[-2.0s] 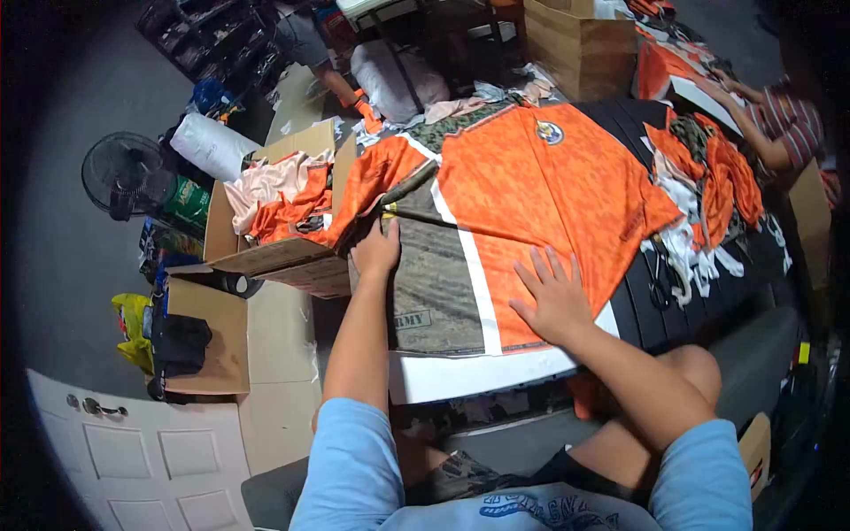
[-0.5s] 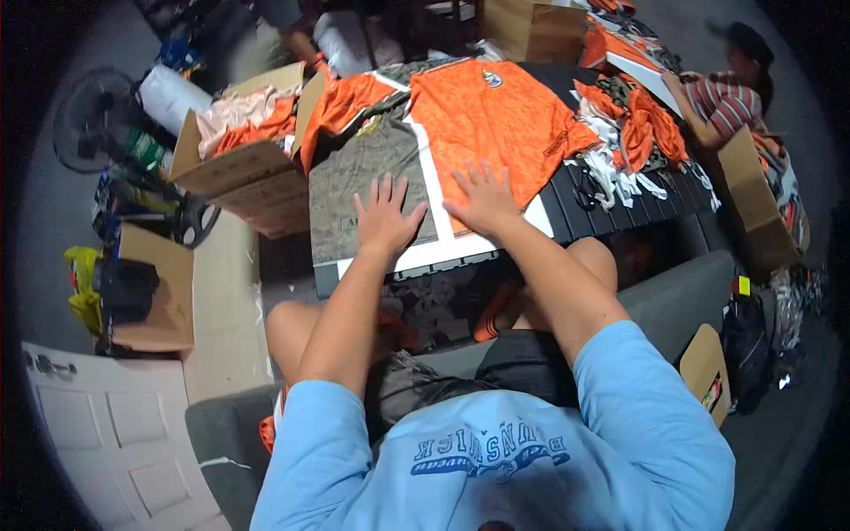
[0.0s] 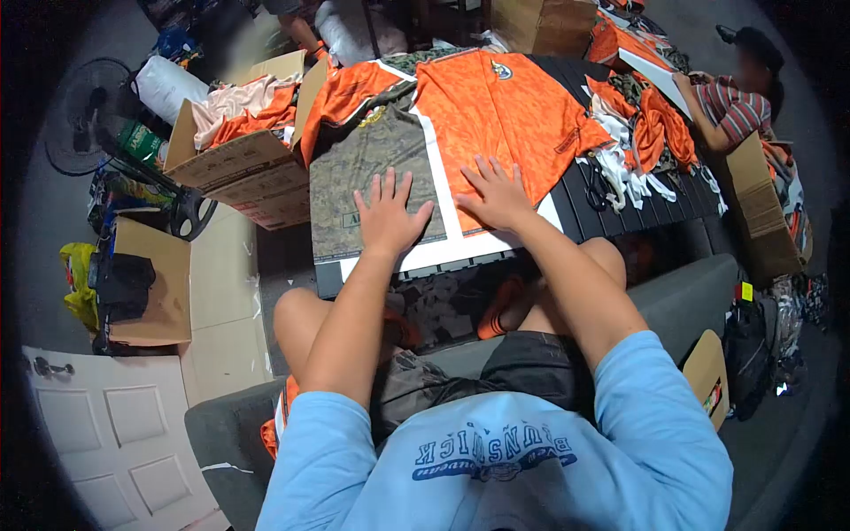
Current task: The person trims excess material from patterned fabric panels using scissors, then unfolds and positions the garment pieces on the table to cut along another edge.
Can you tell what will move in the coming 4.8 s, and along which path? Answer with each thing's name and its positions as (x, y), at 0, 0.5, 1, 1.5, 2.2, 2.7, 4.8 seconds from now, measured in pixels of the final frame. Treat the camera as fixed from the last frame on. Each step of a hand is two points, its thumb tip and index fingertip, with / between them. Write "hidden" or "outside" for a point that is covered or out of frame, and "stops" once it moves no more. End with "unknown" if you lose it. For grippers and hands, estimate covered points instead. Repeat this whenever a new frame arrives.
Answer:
large black-handled scissors: (592, 185) (592, 185) (599, 191) (599, 197) (655, 228) (667, 109) (484, 286)
right hand: (465, 195)/(473, 166) (598, 196)/(602, 188) (604, 215)/(614, 214) (605, 230)/(613, 228) (657, 259)/(634, 257) (681, 109)/(669, 134) (489, 310)/(479, 320)

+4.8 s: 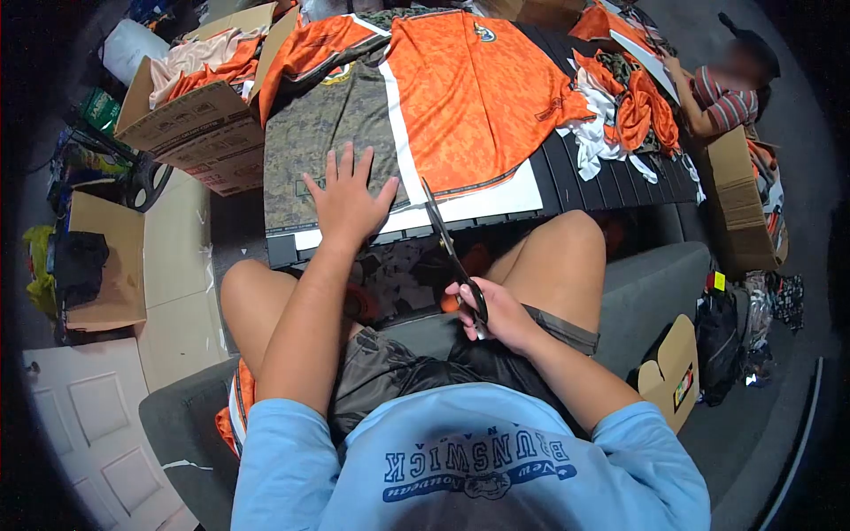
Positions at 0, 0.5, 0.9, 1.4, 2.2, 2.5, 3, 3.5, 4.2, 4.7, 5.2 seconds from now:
orange and camouflage fabric panel: (420, 96) (420, 96) (420, 96) (420, 96) (420, 96) (420, 96) (420, 96) (420, 96) (420, 96) (410, 97) (407, 119)
large black-handled scissors: (454, 259) (451, 262) (449, 257) (449, 259) (440, 232) (437, 228) (432, 215) (431, 212) (433, 203) (489, 101) (508, 146)
right hand: (460, 286)/(448, 297) (455, 290)/(448, 299) (451, 291)/(448, 302) (448, 286)/(450, 303) (437, 254)/(435, 271) (436, 250)/(435, 266) (426, 234)/(427, 251) (424, 228)/(426, 246) (439, 205)/(436, 233) (456, 130)/(461, 132) (477, 163)/(479, 167)

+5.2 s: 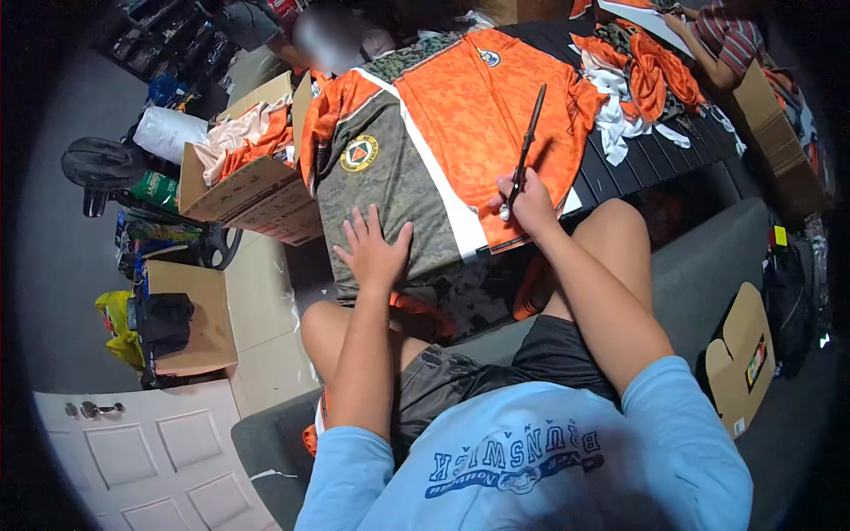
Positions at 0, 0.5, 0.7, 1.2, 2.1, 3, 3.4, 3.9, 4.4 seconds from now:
large black-handled scissors: (525, 155) (512, 221) (511, 271) (484, 246) (469, 233) (461, 220) (453, 215) (449, 207) (483, 139)
left hand: (407, 227)/(369, 208) (432, 235)/(393, 208) (448, 238)/(418, 202) (448, 240)/(419, 201) unknown
right hand: (500, 179)/(504, 181) (520, 245)/(516, 256) (523, 291)/(520, 304) (490, 269)/(493, 280) (473, 257)/(484, 270) (463, 239)/(472, 255) (454, 229)/(469, 249) (449, 219)/(463, 238) (477, 181)/(489, 187)

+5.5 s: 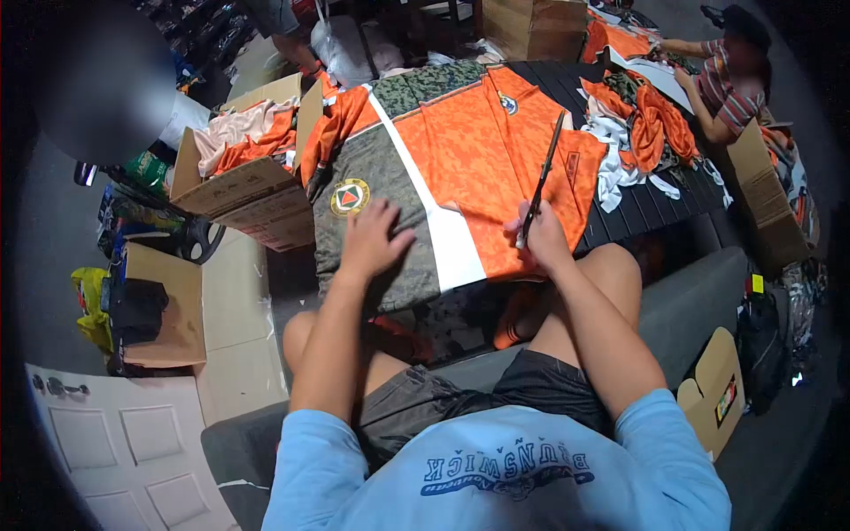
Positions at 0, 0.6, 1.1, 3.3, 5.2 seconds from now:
large black-handled scissors: (541, 186) (467, 261) (448, 235) (433, 213) (427, 191)
left hand: (406, 234)/(392, 203) (424, 260)/(411, 222) stops
right hand: (520, 203)/(517, 214) (470, 278)/(483, 298) (449, 258)/(462, 275) (432, 230)/(445, 250) (424, 199)/(442, 222)

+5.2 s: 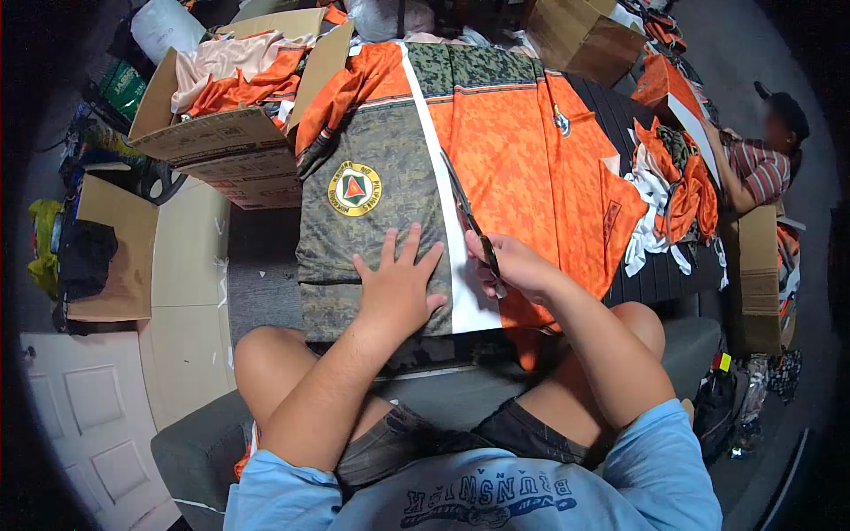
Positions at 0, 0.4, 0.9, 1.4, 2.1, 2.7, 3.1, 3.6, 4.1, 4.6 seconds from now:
large black-handled scissors: (470, 220) (467, 217) (448, 219) (472, 212) (475, 212) (471, 209) (476, 211) (473, 201) stops
right hand: (467, 232)/(478, 262) (462, 232)/(473, 262) (446, 227)/(439, 244) (453, 228)/(459, 254) (470, 221)/(477, 256) (462, 219)/(473, 254) (468, 221)/(478, 253) (463, 209)/(473, 242) (462, 217)/(469, 250) (463, 218)/(468, 249)

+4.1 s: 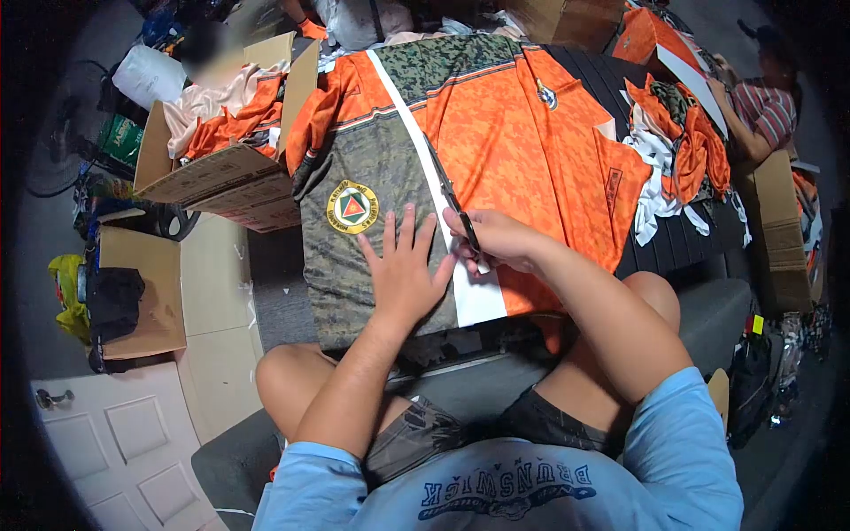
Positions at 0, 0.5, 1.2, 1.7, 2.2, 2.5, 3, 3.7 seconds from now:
large black-handled scissors: (452, 200) (451, 201) (448, 193) (434, 189) (436, 188) (460, 198) (463, 201) (469, 206)
right hand: (443, 215)/(459, 245) (445, 216)/(458, 245) (429, 220)/(441, 244) (410, 208)/(423, 231) (442, 214)/(450, 238) (434, 219)/(445, 247) (435, 222)/(450, 249) (444, 220)/(455, 248)

